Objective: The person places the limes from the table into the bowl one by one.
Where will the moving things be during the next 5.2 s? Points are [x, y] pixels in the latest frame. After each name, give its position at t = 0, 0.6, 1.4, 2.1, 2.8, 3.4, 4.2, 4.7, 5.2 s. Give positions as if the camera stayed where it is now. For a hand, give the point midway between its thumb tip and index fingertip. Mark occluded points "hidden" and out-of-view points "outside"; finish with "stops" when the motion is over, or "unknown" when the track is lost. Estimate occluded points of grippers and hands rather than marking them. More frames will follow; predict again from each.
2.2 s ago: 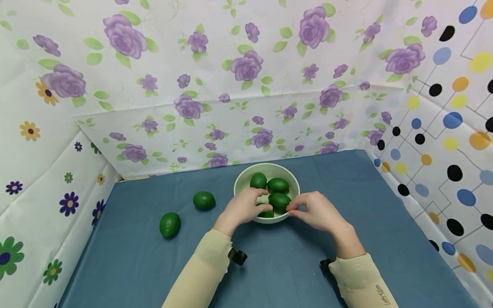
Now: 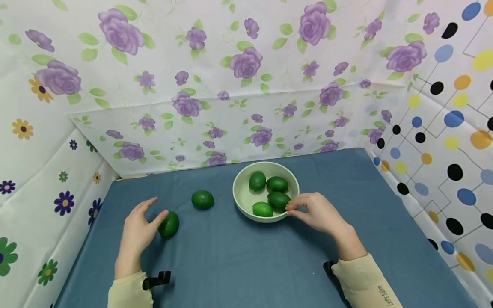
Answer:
dark green lime: [169, 224] [169, 224] [169, 223] [168, 223] [168, 223] [169, 223] [167, 213] [176, 208] [189, 206]
left hand: [162, 203] [167, 208] [173, 212] [172, 213] [172, 214] [172, 214] [169, 208] [178, 204] [191, 203]

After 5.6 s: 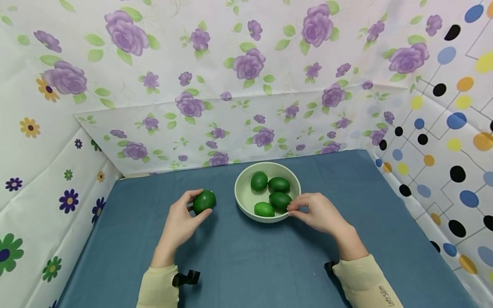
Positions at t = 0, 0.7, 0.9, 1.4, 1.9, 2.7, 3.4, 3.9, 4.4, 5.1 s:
dark green lime: [204, 202] [236, 194] [246, 195] [251, 195] stops
left hand: [206, 199] [238, 191] [249, 192] [255, 192] [254, 194] [260, 194] [239, 183] [213, 187] [205, 189] [207, 188]

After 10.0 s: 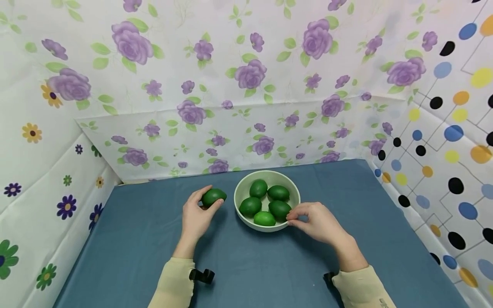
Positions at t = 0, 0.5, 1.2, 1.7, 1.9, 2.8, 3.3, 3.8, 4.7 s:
dark green lime: [213, 198] [221, 197] [229, 197] [230, 195] [237, 195] [254, 196] [259, 198] [265, 196] [266, 195]
left hand: [216, 191] [223, 190] [232, 190] [232, 189] [238, 189] [255, 191] [261, 192] [266, 192] [259, 192]

